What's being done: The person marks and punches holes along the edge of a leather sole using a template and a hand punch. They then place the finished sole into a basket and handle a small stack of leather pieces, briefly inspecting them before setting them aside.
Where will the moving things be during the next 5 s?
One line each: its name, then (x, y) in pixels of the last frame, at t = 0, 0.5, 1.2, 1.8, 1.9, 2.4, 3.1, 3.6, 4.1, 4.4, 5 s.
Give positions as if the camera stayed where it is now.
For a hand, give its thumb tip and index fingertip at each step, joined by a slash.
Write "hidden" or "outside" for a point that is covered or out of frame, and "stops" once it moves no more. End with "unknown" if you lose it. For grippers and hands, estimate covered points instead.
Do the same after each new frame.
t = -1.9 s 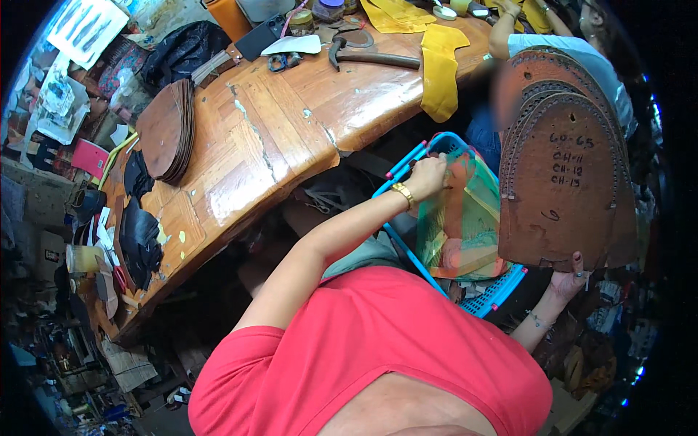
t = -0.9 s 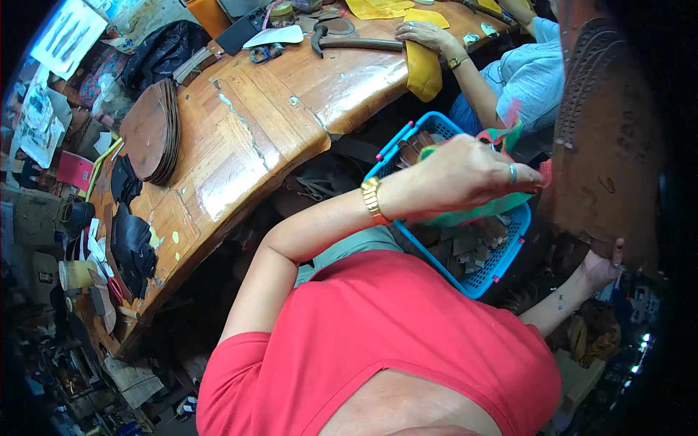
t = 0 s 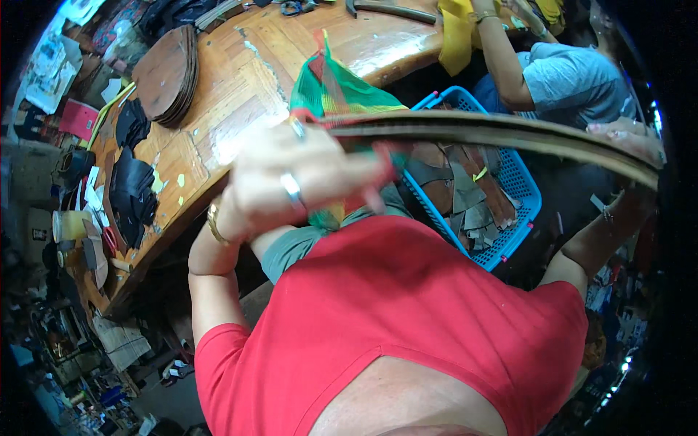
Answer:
stack of brown cardboard templates: (496, 133) (466, 10) outside (417, 7) (432, 3) outside (458, 148) (419, 156) (413, 138) (371, 91) (315, 72)
green, red and yellow mesh bag: (338, 109) (203, 102) (267, 116) (272, 126) (268, 89) (290, 10) (265, 63) (276, 91) (286, 93) (294, 76) (294, 79)
slim silver pen: hidden hidden hidden hidden hidden hidden (550, 186) (500, 191) (479, 176) hidden hidden
left hand: (362, 197)/(375, 170) outside outside/(239, 8) (297, 40)/(292, 27) outside (227, 1)/outside (315, 92)/(323, 71) (362, 2)/(349, 19) (397, 20)/(408, 15) (452, 126)/(455, 95) (439, 168)/(450, 124)
right hand: (636, 136)/(642, 121) (566, 47)/(573, 29) outside (465, 18)/outside (482, 17)/outside (519, 29)/(532, 15) (520, 177)/(528, 150) (471, 179)/(461, 163) (456, 164)/(447, 154) (425, 128)/(413, 121) (376, 88)/(363, 80)

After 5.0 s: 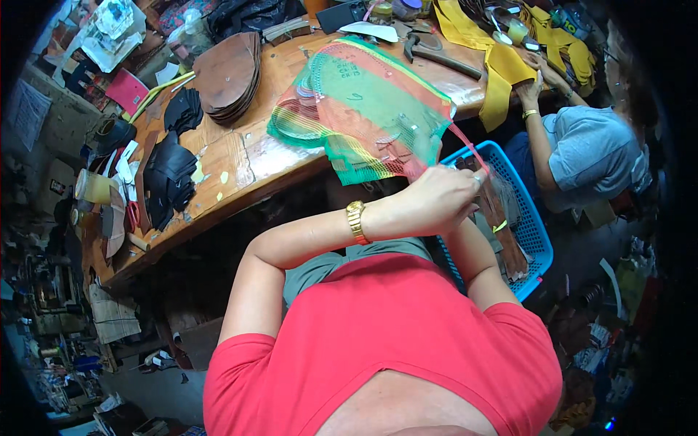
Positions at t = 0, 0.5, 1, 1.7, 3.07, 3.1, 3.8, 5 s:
stack of brown cardboard templates: (373, 107) (359, 87) (355, 60) (354, 75) (520, 204) (516, 202) (525, 264) hidden
green, red and yellow mesh bag: (360, 109) (343, 86) (344, 68) (333, 70) (519, 199) (515, 196) (521, 262) hidden
slim silver pen: hidden hidden (427, 82) (369, 32) hidden hidden hidden hidden
left hand: (470, 213)/(485, 175) (373, 137)/(399, 97) (343, 77)/(362, 53) (345, 95)/(350, 75) (448, 173)/(453, 160) (453, 176)/(454, 156) (430, 162)/(438, 137) (337, 84)/(338, 75)
right hand: (424, 133)/(413, 124) (396, 108)/(390, 98) (393, 106)/(398, 86) (355, 48)/(348, 26) (622, 120)/(613, 100) (625, 136)/(615, 116) (579, 274)/(580, 268) (344, 21)/(336, 11)

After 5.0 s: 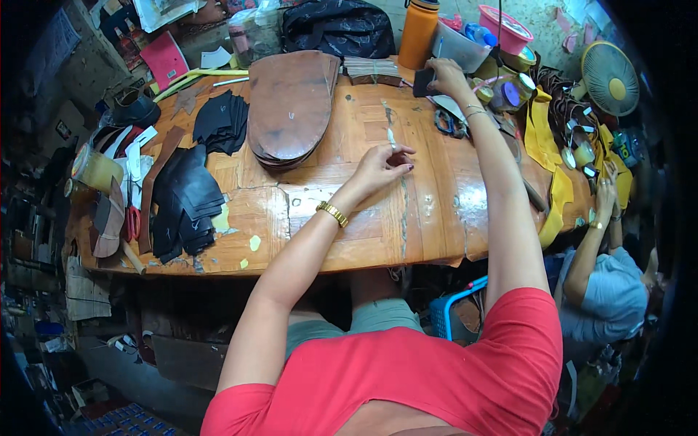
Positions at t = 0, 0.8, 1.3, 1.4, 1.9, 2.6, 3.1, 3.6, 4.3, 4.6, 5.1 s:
black smartphone: (428, 82) (385, 141) (383, 142) (384, 142) (379, 137) (376, 128) (387, 109) (430, 75) (421, 69) (420, 67) (428, 70)
flat rectangular metal tool: hidden hidden hidden hidden (434, 51) (417, 177) (417, 178) (417, 178) (417, 178) (417, 178) (428, 149)
slim silver pen: hidden (448, 73) (428, 59) (432, 59) (468, 62) (447, 181) (458, 108) (460, 60) (451, 74) (447, 81) (462, 157)
left hand: (409, 167)/(412, 153) (382, 133)/(383, 134) (379, 132)/(380, 131) (376, 128)/(379, 130) (367, 124)/(374, 126) (356, 114)/(368, 112) (373, 114)/(365, 103) (401, 143)/(399, 130) (409, 160)/(407, 145) (409, 159)/(407, 143) (396, 154)/(398, 134)
right hand: (432, 82)/(428, 66) (424, 97)/(432, 76) (429, 81)/(430, 79) (433, 80)/(431, 79) (439, 58)/(440, 52) (428, 192)/(424, 182) (401, 114)/(404, 113) (441, 70)/(442, 64) (432, 61)/(437, 56) (430, 81)/(433, 72) (436, 164)/(447, 152)

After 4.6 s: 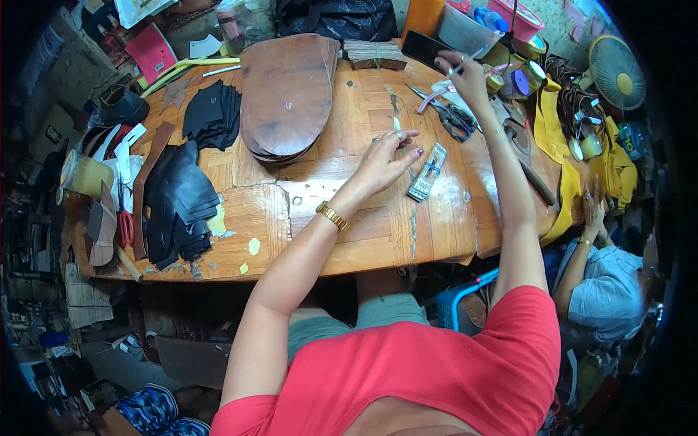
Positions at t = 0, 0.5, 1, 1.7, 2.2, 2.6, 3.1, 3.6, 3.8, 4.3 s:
flat rectangular metal tool: (426, 172) (436, 140) (446, 139) (446, 139) (446, 139) (442, 134) (450, 146) stops
stack of small brown leather strips: (375, 54) (375, 54) (375, 54) (375, 54) (375, 54) (375, 54) (381, 54) (404, 55) (419, 104) (371, 208)
thin green tie string: (377, 56) (377, 56) (377, 56) (377, 56) (377, 56) (377, 56) (385, 66) (394, 79) (398, 84) (362, 176)
slim silver pen: (455, 68) (471, 148) (458, 38) (460, 46) (482, 99) (487, 142) (485, 145) (490, 146) (503, 147) (424, 187)
left hand: (417, 151)/(415, 134) (403, 145)/(405, 123) (406, 152)/(404, 126) (411, 159)/(409, 134) (411, 160)/(410, 135) (407, 151)/(403, 128) (372, 71)/(366, 39) (404, 63)/(381, 53) (394, 69)/(405, 85) (345, 162)/(368, 159)
right hand: (437, 67)/(440, 58) (445, 155)/(456, 142) (435, 50)/(441, 38) (438, 50)/(445, 41) (456, 112)/(458, 97) (462, 150)/(467, 136) (463, 155)/(467, 149) (464, 152)/(473, 149) (478, 141)/(481, 143) (373, 199)/(381, 172)

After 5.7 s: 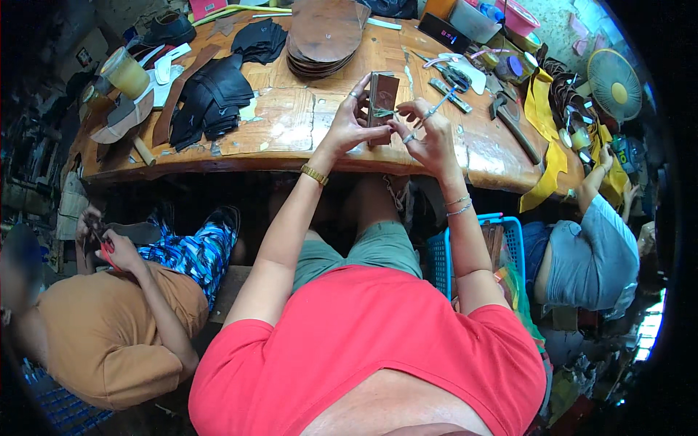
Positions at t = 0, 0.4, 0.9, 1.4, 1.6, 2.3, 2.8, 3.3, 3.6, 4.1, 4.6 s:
stack of small brown leather strips: (382, 108) (385, 109) (384, 108) (382, 106) (385, 108) (370, 100) (369, 101) (407, 82) (420, 70) (425, 76) (413, 70)
thin green tie string: (383, 112) (390, 118) (387, 118) (396, 115) (404, 125) (472, 70) (418, 37) stops
slim silver pen: (435, 108) (434, 111) (432, 110) (441, 106) (444, 116) (513, 87) (466, 46) (476, 87) (483, 105) stops
left hand: (391, 131)/(369, 75) (392, 134)/(372, 75) (387, 134)/(376, 77) (387, 129)/(372, 74) (388, 131)/(377, 79) (378, 117)/(363, 79) (376, 120)/(362, 78) (395, 110)/(390, 56) (396, 78)/(425, 55) (402, 80)/(429, 70) (391, 81)/(408, 53)
right hand: (396, 118)/(404, 114) (404, 125)/(408, 124) (400, 125)/(404, 112) (411, 126)/(420, 129) (416, 136)/(420, 145) (499, 67)/(486, 62) (441, 43)/(446, 44) (457, 84)/(460, 82) (461, 99)/(463, 96) stops

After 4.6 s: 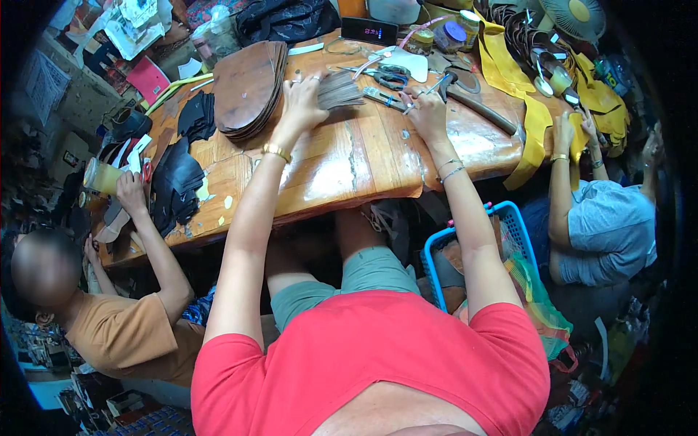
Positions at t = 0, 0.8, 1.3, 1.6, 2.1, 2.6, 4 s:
stack of small brown leather strips: (336, 90) (329, 101) (323, 103) (322, 105) (325, 105) (325, 105) (325, 95)
slim silver pen: (428, 93) (360, 85) (368, 90) (373, 86) (379, 81) (370, 89) (363, 93)
left hand: (322, 110)/(327, 74) (330, 126)/(320, 87) (320, 134)/(312, 88) (312, 134)/(309, 92) (307, 132)/(308, 98) (312, 132)/(314, 98) (328, 120)/(314, 87)
right hand: (402, 95)/(407, 92) (343, 105)/(341, 87) (347, 105)/(345, 90) (350, 105)/(350, 89) (350, 100)/(357, 89) (349, 107)/(353, 100) (331, 115)/(343, 92)

